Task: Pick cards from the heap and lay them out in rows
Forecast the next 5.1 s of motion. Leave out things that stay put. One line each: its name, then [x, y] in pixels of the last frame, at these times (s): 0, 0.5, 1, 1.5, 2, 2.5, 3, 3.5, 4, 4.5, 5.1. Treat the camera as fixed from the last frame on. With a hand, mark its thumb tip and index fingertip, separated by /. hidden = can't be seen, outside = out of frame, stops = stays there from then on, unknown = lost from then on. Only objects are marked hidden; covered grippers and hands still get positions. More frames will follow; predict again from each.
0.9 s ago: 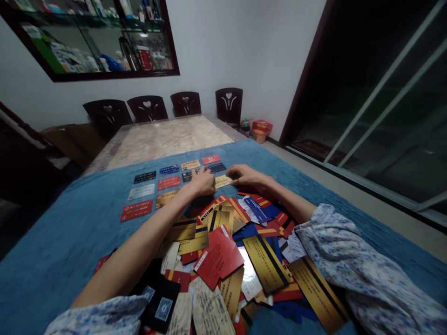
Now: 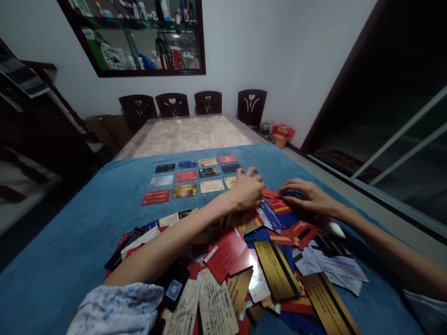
red card with gold lettering: [274, 195] [274, 195] [280, 200] [285, 203] [285, 202] [287, 203] [286, 203] [288, 199] [281, 196] [274, 196] [270, 200]
left hand: [258, 197]/[261, 196] [285, 219]/[274, 211] [284, 219]/[275, 214] [283, 217]/[278, 214] [279, 219]/[275, 218] [280, 220]/[278, 218] [282, 218]/[276, 218] [282, 206]/[276, 210] [267, 194]/[269, 199] [263, 193]/[262, 196] [259, 196]/[255, 194]
right hand: [283, 198]/[278, 198] [287, 213]/[278, 203] [289, 215]/[280, 205] [293, 215]/[280, 203] [293, 216]/[280, 203] [293, 215]/[281, 203] [295, 212]/[282, 204] [296, 202]/[287, 205] [290, 194]/[280, 191] [284, 195]/[275, 189] [279, 197]/[270, 193]

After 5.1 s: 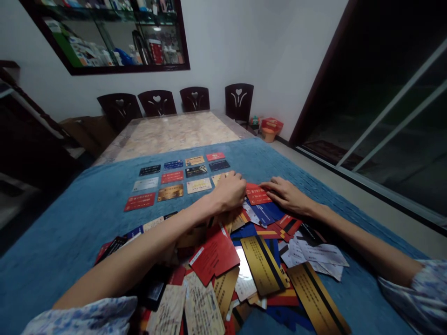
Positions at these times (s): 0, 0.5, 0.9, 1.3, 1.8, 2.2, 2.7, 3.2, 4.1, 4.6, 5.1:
pale yellow card: [221, 178] [221, 178] [221, 178] [221, 178] [224, 180] [218, 179] [199, 182] [198, 187] [196, 188] stops
right hand: [266, 192]/[257, 188] [264, 191]/[256, 189] [262, 187]/[256, 185] [261, 187]/[256, 187] [231, 185]/[226, 174] [227, 184]/[224, 178] [209, 187]/[208, 182] [208, 191]/[207, 188] [202, 191]/[198, 184] [186, 241]/[193, 222] [190, 230]/[195, 224]

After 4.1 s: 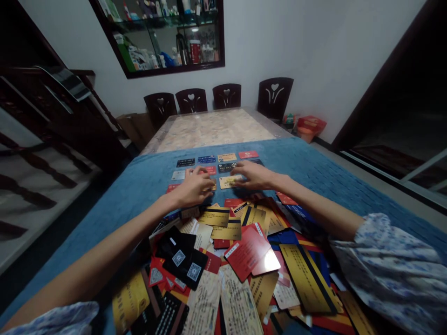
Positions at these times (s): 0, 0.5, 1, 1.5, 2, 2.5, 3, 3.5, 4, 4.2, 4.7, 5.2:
gold card with black stripe: [214, 217] [214, 218] [213, 215] [216, 203] [218, 202] [218, 197] [221, 191] [221, 193] [217, 194] [212, 197] [209, 201] [209, 195]
left hand: [210, 194]/[213, 192] [208, 214]/[209, 216] [209, 213]/[209, 217] [206, 203]/[208, 208] [205, 202]/[206, 209] [206, 204]/[205, 210] [211, 205]/[212, 209] [207, 190]/[212, 189] [206, 196]/[211, 195] [198, 199]/[204, 200] [196, 207]/[203, 205] [197, 198]/[202, 193]
right hand: [234, 186]/[230, 179] [220, 231]/[225, 215] [223, 222]/[227, 217] [229, 200]/[232, 206] [232, 205]/[231, 203] [230, 196]/[227, 196] [228, 187]/[221, 183] [227, 191]/[215, 184] [225, 198]/[215, 188] [225, 199]/[219, 195] [225, 198]/[217, 194] [226, 199]/[215, 188]

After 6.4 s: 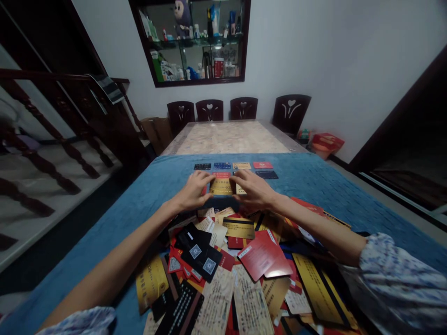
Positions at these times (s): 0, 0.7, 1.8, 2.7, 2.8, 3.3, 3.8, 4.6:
left hand: [211, 195]/[218, 179] [210, 198]/[214, 188] [209, 194]/[213, 191] [203, 199]/[211, 192] [197, 205]/[207, 198] [175, 241]/[196, 229] [181, 250]/[200, 235] [185, 241]/[195, 238]
right hand: [234, 195]/[228, 183] [229, 197]/[230, 191] [229, 195]/[224, 189] [219, 218]/[215, 213] [211, 229]/[205, 222] [200, 264]/[195, 243] [204, 258]/[199, 243] [203, 243]/[201, 240]

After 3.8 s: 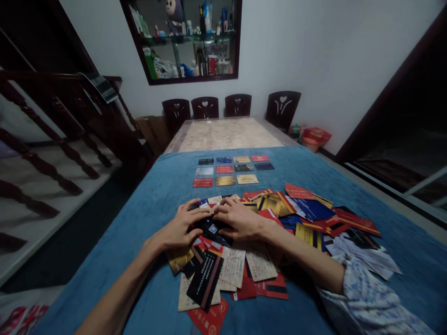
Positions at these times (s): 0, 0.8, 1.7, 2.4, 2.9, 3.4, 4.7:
black card with QR code: [210, 224] [212, 222] [211, 210] [213, 208] [212, 205] [218, 205] [213, 210]
left hand: [198, 230]/[213, 217] [203, 222]/[210, 220] [198, 214]/[204, 207] [199, 214]/[203, 208] [201, 212]/[206, 211] [201, 209]/[205, 203] [200, 214]/[206, 203]
right hand: [220, 233]/[213, 223] [218, 222]/[215, 220] [228, 212]/[219, 206] [230, 212]/[219, 205] [224, 203]/[222, 203] [218, 203]/[213, 199] [227, 213]/[219, 204]

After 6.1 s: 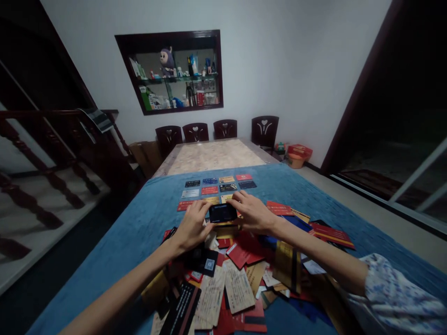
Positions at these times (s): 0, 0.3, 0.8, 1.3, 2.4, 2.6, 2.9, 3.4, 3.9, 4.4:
black card with QR code: [223, 213] [239, 199] [246, 185] [247, 181] [248, 182] stops
left hand: [211, 222]/[216, 206] [228, 209]/[231, 195] [240, 194]/[240, 186] [242, 188]/[240, 183] [241, 190]/[240, 186] [241, 190]/[240, 186] [241, 189]/[240, 183] [242, 189]/[243, 185] [248, 189]/[248, 187] [265, 203]/[263, 200]
right hand: [234, 221]/[227, 206] [249, 208]/[241, 195] [255, 194]/[249, 184] [255, 189]/[250, 181] [255, 189]/[251, 185] [256, 189]/[251, 184] [256, 188]/[251, 181] [261, 182]/[257, 181] [281, 191]/[276, 193] [283, 206]/[280, 203]

